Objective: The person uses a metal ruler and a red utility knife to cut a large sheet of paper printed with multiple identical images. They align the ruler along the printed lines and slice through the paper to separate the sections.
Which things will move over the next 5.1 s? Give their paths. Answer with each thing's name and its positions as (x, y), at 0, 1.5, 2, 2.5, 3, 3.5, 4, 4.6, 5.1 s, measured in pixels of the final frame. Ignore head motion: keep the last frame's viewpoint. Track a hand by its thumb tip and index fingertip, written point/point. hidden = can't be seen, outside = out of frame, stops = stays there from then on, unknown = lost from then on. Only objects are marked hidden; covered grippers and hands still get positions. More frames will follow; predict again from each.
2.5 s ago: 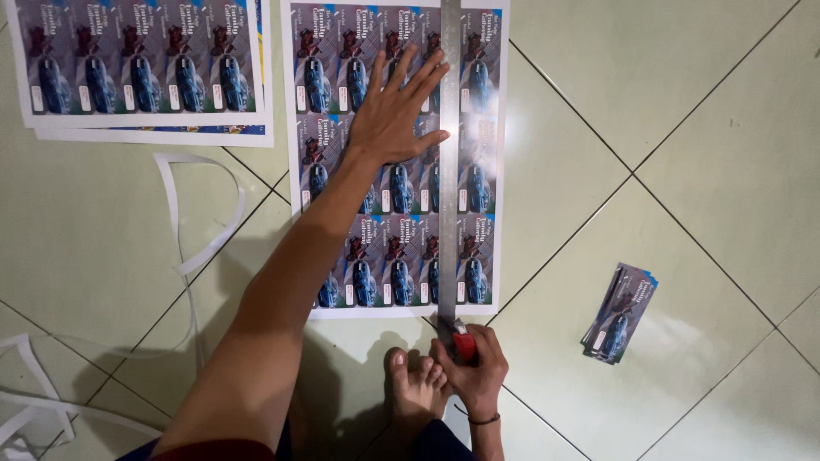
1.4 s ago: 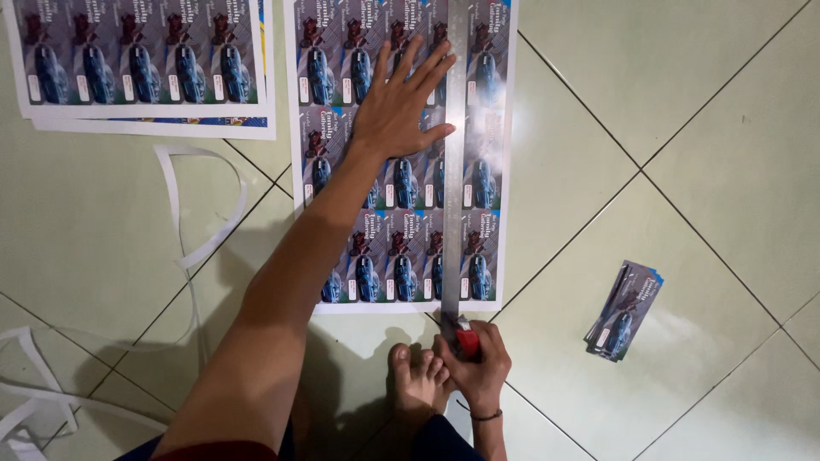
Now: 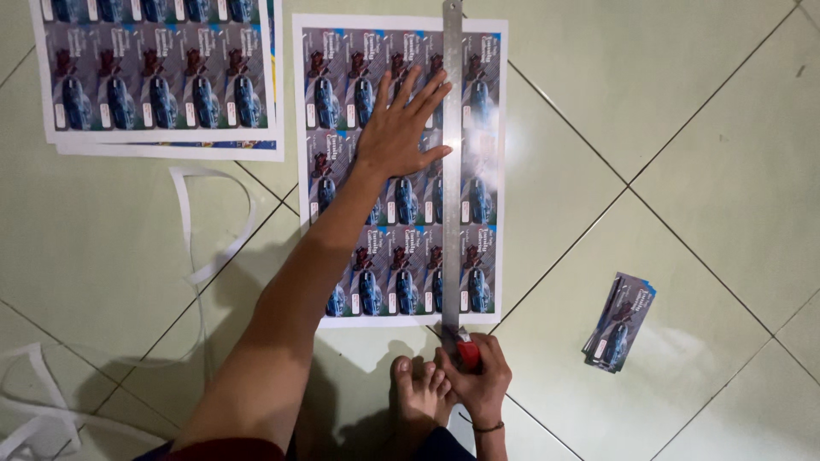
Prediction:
red utility knife: (468, 351) (481, 322) (481, 289) (482, 228) (483, 223) (476, 51) (470, 42) (463, 150) (465, 288)
left hand: (453, 150)/(449, 82) (452, 151)/(449, 83) (451, 147)/(449, 79) (458, 158)/(449, 80) (462, 167)/(447, 68) (465, 121)/(460, 54) (445, 114)/(450, 96) (450, 97)/(460, 51) (455, 164)/(453, 60)
right hand: (440, 350)/(462, 342) (460, 331)/(477, 344) (461, 303)/(478, 302) (459, 252)/(482, 246) (461, 245)/(478, 241) (477, 41)/(452, 85) (467, 33)/(451, 78) (461, 144)/(449, 184) (468, 301)/(456, 312)

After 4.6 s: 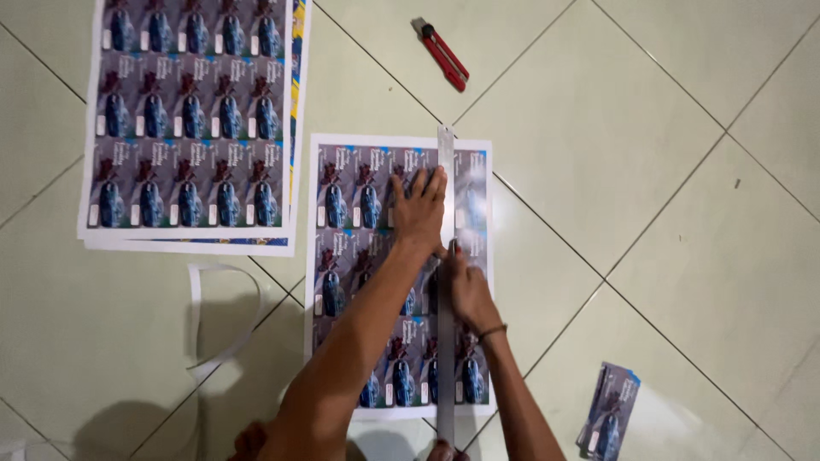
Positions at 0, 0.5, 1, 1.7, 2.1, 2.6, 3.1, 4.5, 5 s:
metal ruler: (446, 282) (447, 277) (448, 273) (449, 271) (448, 266) (447, 264) (447, 264) (445, 275) (448, 277)
red utility knife: (455, 254) (458, 376) (458, 419) (459, 425) (459, 423) (458, 425) (458, 427) (468, 414) (458, 421)
large sheet printed with car images: (400, 274) (400, 274) (400, 274) (400, 274) (400, 274) (400, 274) (400, 274) (436, 280) (438, 278)
left hand: (442, 205)/(451, 171) (447, 260)/(445, 174) (448, 260)/(445, 175) (449, 260)/(446, 176) (449, 258)/(445, 175) (447, 263)/(445, 177) (446, 260)/(445, 176) (421, 295)/(411, 217) (450, 251)/(445, 200)
right hand: (453, 251)/(442, 280) (461, 392)/(450, 400) (442, 452)/(470, 422) (445, 453)/(466, 431) outside/(462, 431) (460, 432)/outside (460, 436)/outside (441, 416)/(458, 411) (436, 418)/(463, 400)

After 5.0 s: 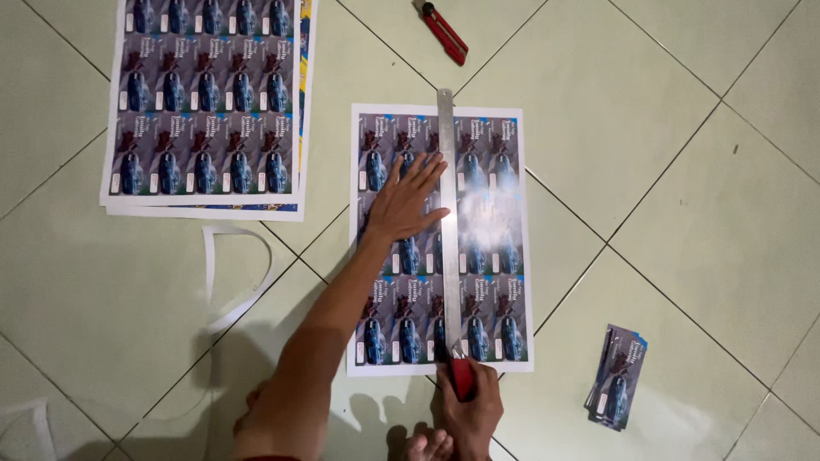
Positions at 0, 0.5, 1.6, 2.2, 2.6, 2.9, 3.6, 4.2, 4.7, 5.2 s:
red utility knife: (461, 375) (462, 379) (465, 383) (464, 397) stops
right hand: (440, 372)/(466, 356) (443, 378)/(466, 365) (442, 381)/(462, 372) (441, 394)/(460, 388) stops

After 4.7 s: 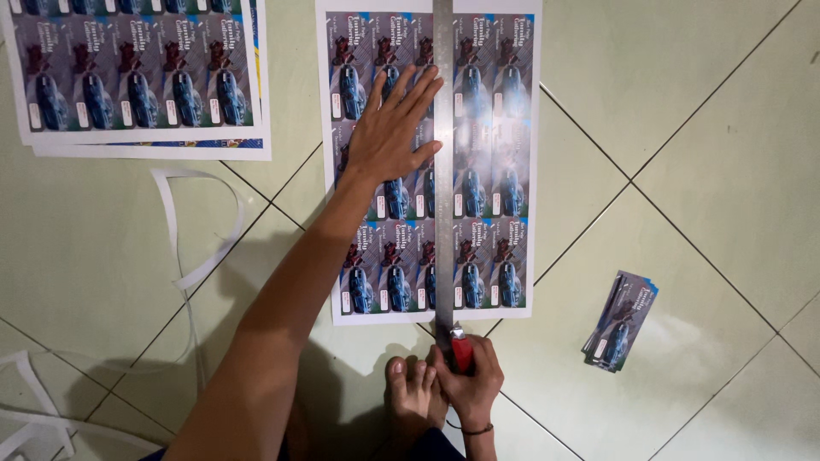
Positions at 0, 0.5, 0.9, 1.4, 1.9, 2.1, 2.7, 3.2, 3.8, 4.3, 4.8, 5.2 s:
red utility knife: (461, 351) (462, 351) (462, 352) (461, 351) (461, 352) (462, 351) (461, 350) (461, 351) (471, 323) (470, 314) (467, 197) (476, 43)
left hand: (442, 145)/(440, 78) (445, 143)/(440, 79) (442, 144)/(440, 78) (443, 143)/(440, 79) (444, 143)/(440, 80) (443, 143)/(440, 80) (443, 143)/(440, 80) (442, 143)/(441, 78) (443, 145)/(439, 78) (443, 142)/(440, 75) (450, 152)/(443, 59) (450, 154)/(447, 58)
right hand: (436, 348)/(455, 342) (438, 349)/(454, 340) (438, 348)/(455, 342) (437, 348)/(455, 341) (437, 348)/(455, 341) (438, 347)/(455, 343) (436, 349)/(456, 338) (437, 347)/(455, 341) (449, 326)/(463, 336) (450, 320)/(464, 325) (444, 214)/(464, 210) (477, 40)/(453, 94)

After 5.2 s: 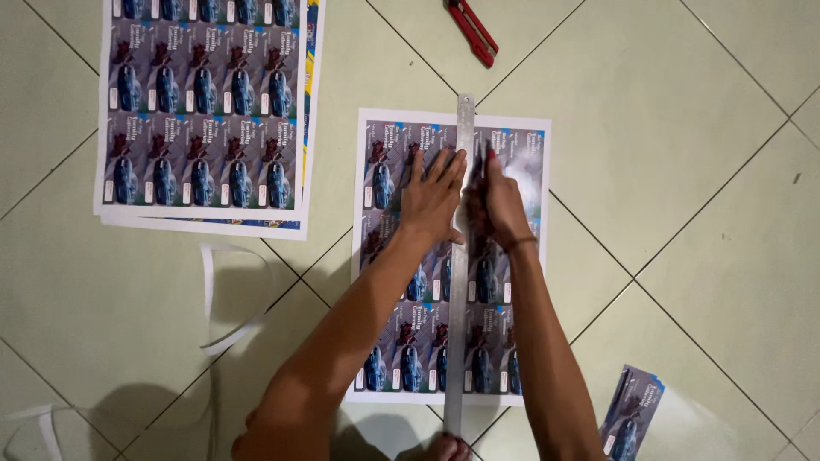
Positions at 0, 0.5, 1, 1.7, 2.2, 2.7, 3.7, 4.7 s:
red utility knife: (489, 159) (480, 140) (474, 207) (464, 395) (462, 414) (463, 419) (482, 397) (464, 411)
large sheet printed with car images: (450, 256) (450, 256) (450, 256) (450, 256) (450, 256) (450, 256) (472, 259) (484, 257)
left hand: (463, 243)/(464, 163) (461, 250)/(454, 177) (449, 242)/(463, 162) (457, 252)/(460, 163) (455, 252)/(461, 162) (458, 251)/(460, 165) (431, 272)/(418, 208) (464, 228)/(460, 175)
right hand: (491, 158)/(468, 196) (479, 141)/(462, 171) (471, 201)/(463, 232) (463, 400)/(457, 448) (462, 420)/outside (466, 423)/outside (451, 404)/(484, 379) (446, 411)/(468, 397)

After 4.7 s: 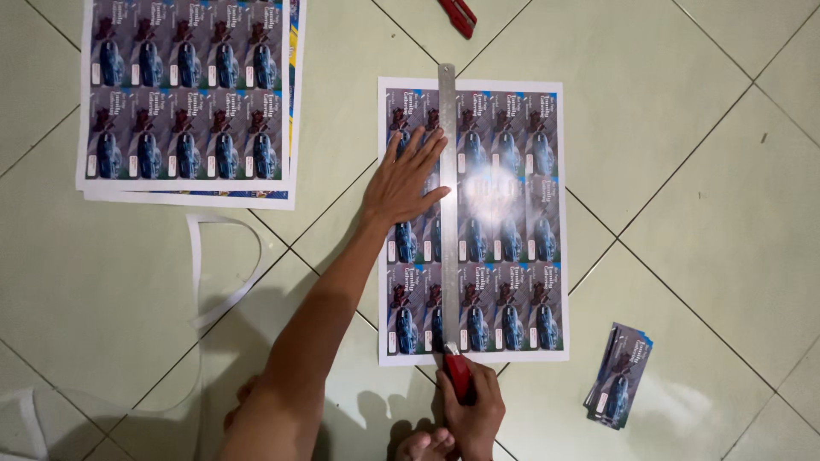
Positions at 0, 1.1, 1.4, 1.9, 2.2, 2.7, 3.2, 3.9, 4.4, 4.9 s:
red utility knife: (457, 373) (459, 387) (460, 391) (460, 390) (459, 389) (459, 388) (461, 389) (461, 388) (484, 363) (482, 355)
right hand: (440, 373)/(461, 359) (439, 387)/(459, 376) (439, 387)/(458, 377) (441, 387)/(459, 377) (440, 388)/(459, 377) (441, 388)/(458, 377) (442, 387)/(459, 379) (441, 387)/(460, 377) (462, 363)/(470, 364) (457, 364)/(472, 372)

